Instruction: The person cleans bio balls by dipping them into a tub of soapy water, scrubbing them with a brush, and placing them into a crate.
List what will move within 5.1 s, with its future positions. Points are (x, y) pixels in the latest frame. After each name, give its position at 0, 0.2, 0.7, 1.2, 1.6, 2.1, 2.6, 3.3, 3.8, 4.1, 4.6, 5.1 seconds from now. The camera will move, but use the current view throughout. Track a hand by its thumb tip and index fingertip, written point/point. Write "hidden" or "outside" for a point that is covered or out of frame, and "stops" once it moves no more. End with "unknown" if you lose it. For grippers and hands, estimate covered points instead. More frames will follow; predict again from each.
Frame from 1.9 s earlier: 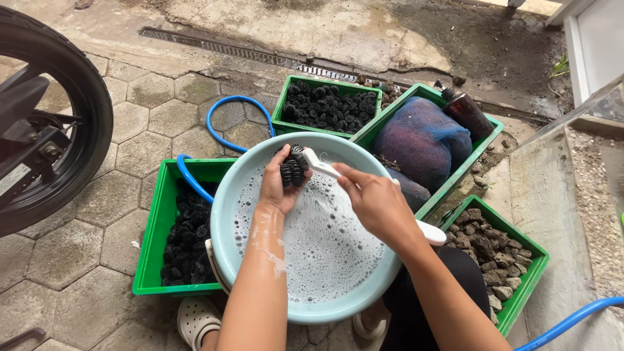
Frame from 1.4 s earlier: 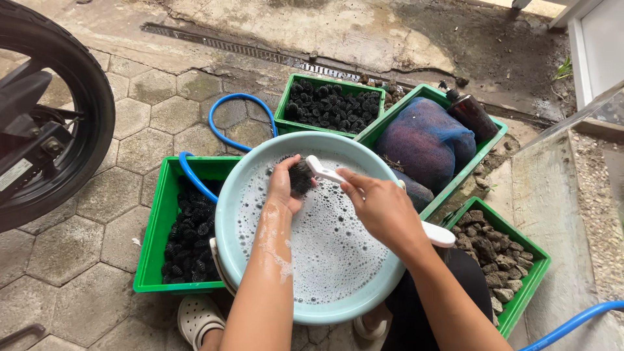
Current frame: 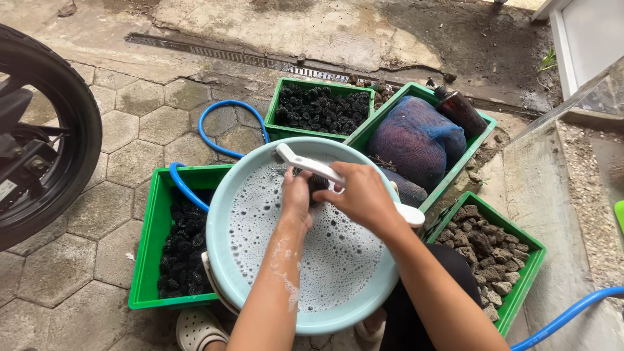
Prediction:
white double-ended scrub brush: (346, 182) (350, 170) (356, 167) (354, 171) (377, 163) (362, 207) (373, 202) (371, 207) stops
handful of black bio balls: (314, 184) (309, 176) (311, 170) (315, 172) (299, 171) (286, 180) (298, 184) (294, 188) (283, 177) (278, 173) (282, 169) (284, 170)
left hand: (307, 175)/(300, 162) (308, 161)/(304, 156) (321, 159)/(315, 158) (329, 167)/(323, 152) (302, 162)/(298, 153) (287, 159)/(294, 155) (297, 165)/(303, 174) (286, 166)/(291, 174) (273, 151)/(288, 160) (265, 153)/(277, 156) (263, 146)/(285, 157) (272, 148)/(289, 157)
right hand: (319, 197)/(325, 176) (336, 178)/(336, 172) (338, 172)/(343, 185) (335, 170)/(340, 179) (368, 159)/(373, 169) (334, 202)/(348, 208) (341, 195)/(356, 199) (339, 200)/(356, 206) (346, 198)/(361, 203) (345, 206)/(361, 211) (338, 204)/(354, 210) (336, 207)/(352, 211)

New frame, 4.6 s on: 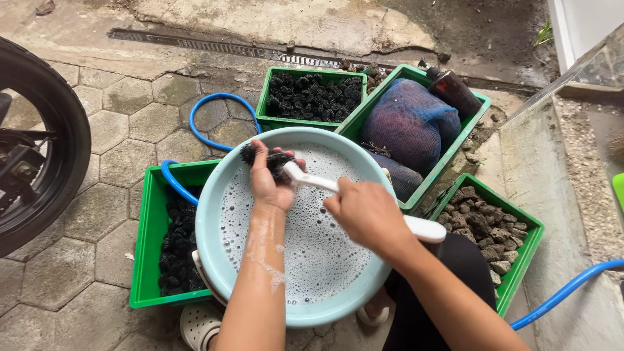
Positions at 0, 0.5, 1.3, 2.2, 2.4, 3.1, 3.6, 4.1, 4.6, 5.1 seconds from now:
white double-ended scrub brush: (363, 198) (364, 198) (380, 197) (327, 172) (328, 166) (363, 195) (372, 196) (380, 183) (388, 178) (366, 201)
handful of black bio balls: (272, 163) (275, 163) (275, 161) (295, 164) (292, 167) (255, 167) (271, 169) (287, 171) (301, 172) (286, 164)
left hand: (251, 141)/(274, 150) (260, 141)/(279, 150) (267, 147)/(275, 146) (282, 153)/(292, 143) (280, 153)/(292, 146) (253, 149)/(293, 158) (247, 153)/(271, 184) (235, 157)/(242, 158) (305, 149)/(307, 151) (285, 159)/(290, 161)
right hand: (329, 195)/(347, 200) (327, 198)/(345, 201) (346, 196)/(361, 202) (301, 187)/(319, 165) (301, 172)/(313, 153) (330, 193)/(344, 195) (340, 196)/(354, 196) (350, 181)/(364, 188) (358, 175)/(372, 178) (334, 203)/(348, 204)

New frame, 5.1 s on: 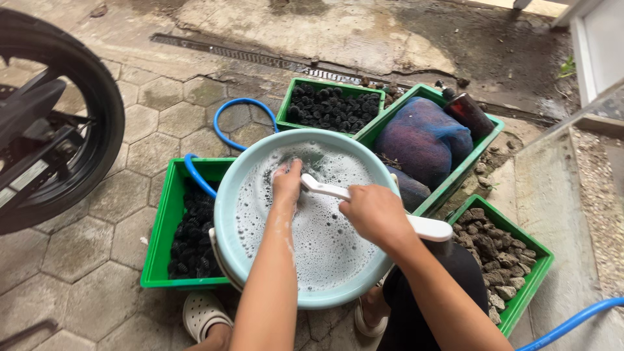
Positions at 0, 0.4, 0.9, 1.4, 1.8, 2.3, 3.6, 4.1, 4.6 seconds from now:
white double-ended scrub brush: (372, 205) (386, 169) (361, 167) (336, 167) (332, 166) (338, 173) (368, 184) (365, 184) (363, 193)
handful of black bio balls: (299, 164) (288, 156) (271, 145) hidden hidden hidden hidden hidden hidden
black spiky bio ball: hidden hidden hidden (332, 173) (319, 172) (312, 181) (301, 165) (298, 173) (286, 164)
left hand: (299, 161)/(303, 164) (300, 139)/(298, 143) (287, 143)/(281, 147) (162, 211)/(170, 225) (189, 222)/(188, 224) (305, 167)/(330, 174) (291, 161)/(300, 162) (296, 163)/(299, 169) (276, 157)/(286, 152)
right hand: (341, 203)/(355, 206) (369, 175)/(380, 179) (341, 170)/(356, 173) (321, 184)/(326, 163) (305, 189)/(326, 164) (303, 200)/(304, 164) (343, 170)/(340, 167) (338, 172)/(334, 170) (338, 173)/(335, 170)

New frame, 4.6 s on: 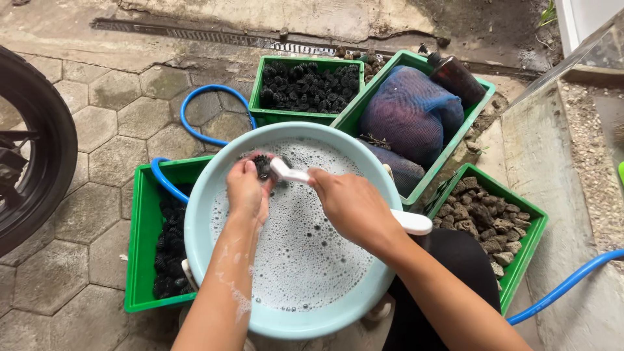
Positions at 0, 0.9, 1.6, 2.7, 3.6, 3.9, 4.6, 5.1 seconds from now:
white double-ended scrub brush: (348, 194) (353, 186) (355, 194) (358, 193) (387, 178) (374, 174) (341, 178) (351, 171)
black spiky bio ball: (261, 166) (271, 164) (263, 168) (268, 164) (276, 145) (258, 172) hidden hidden
left hand: (249, 159)/(260, 152) (259, 152)/(283, 165) (251, 159)/(274, 171) (253, 155)/(280, 167) (272, 152)/(272, 134) (263, 168)/(260, 153) (192, 249)/(192, 243) (182, 225)/(166, 220)
right hand: (318, 177)/(314, 171) (319, 170)/(317, 161) (321, 183)/(318, 171) (320, 185)/(317, 174) (355, 162)/(351, 147) (346, 161)/(345, 142) (319, 176)/(320, 156) (335, 176)/(336, 155)

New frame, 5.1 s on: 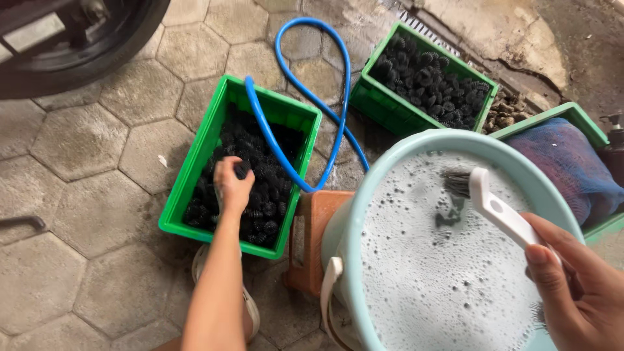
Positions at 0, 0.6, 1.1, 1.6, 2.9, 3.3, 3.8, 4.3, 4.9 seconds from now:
white double-ended scrub brush: (556, 258) (623, 338) (602, 327) (582, 310) (603, 299) (599, 320) (576, 310) (580, 302) (589, 298)
black spiky bio ball: (241, 170) (460, 243) (448, 203) (445, 204) (436, 194) (441, 189) (440, 200) (442, 199) (445, 193)
left hand: (252, 171)/(240, 159) (467, 245)/(467, 219) (452, 206)/(448, 183) (451, 205)/(448, 193) (441, 197)/(437, 179) (445, 192)/(445, 174) (445, 197)/(438, 182) (447, 201)/(442, 186) (451, 198)/(450, 180)
right hand: (532, 253)/(529, 223) (603, 317)/(584, 284) (578, 292)/(556, 257) (557, 277)/(541, 247) (581, 264)/(565, 233) (566, 281)/(549, 247) (553, 272)/(537, 242) (554, 267)/(537, 239) (568, 263)/(551, 233)

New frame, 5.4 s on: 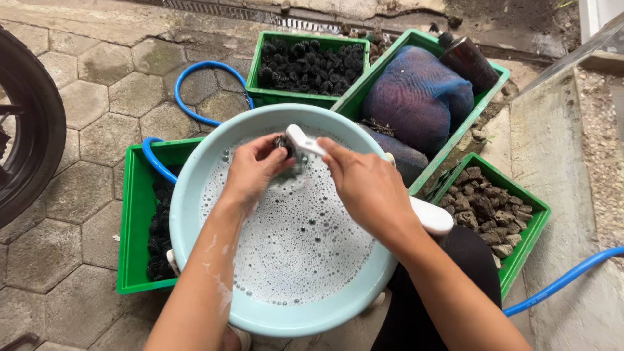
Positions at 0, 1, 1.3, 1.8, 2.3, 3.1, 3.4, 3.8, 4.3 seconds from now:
white double-ended scrub brush: (363, 176) (348, 187) (361, 174) (380, 164) (384, 169) (391, 168) (392, 168) (376, 175) (350, 188)
black spiky bio ball: (284, 147) (272, 163) (273, 156) (276, 140) (275, 150) (270, 143) (276, 144) (274, 143) (274, 161)
left hand: (283, 151)/(288, 138) (284, 167)/(287, 165) (276, 175)/(269, 168) (283, 155)/(275, 131) (274, 167)/(275, 144) (278, 151)/(276, 129) (289, 159)/(274, 124) (287, 159)/(272, 130) (293, 167)/(282, 153)
right hand: (324, 159)/(321, 143) (308, 172)/(305, 155) (322, 158)/(317, 142) (345, 146)/(338, 124) (348, 149)/(337, 128) (354, 149)/(346, 132) (352, 147)/(345, 129) (335, 155)/(327, 137) (309, 168)/(305, 153)

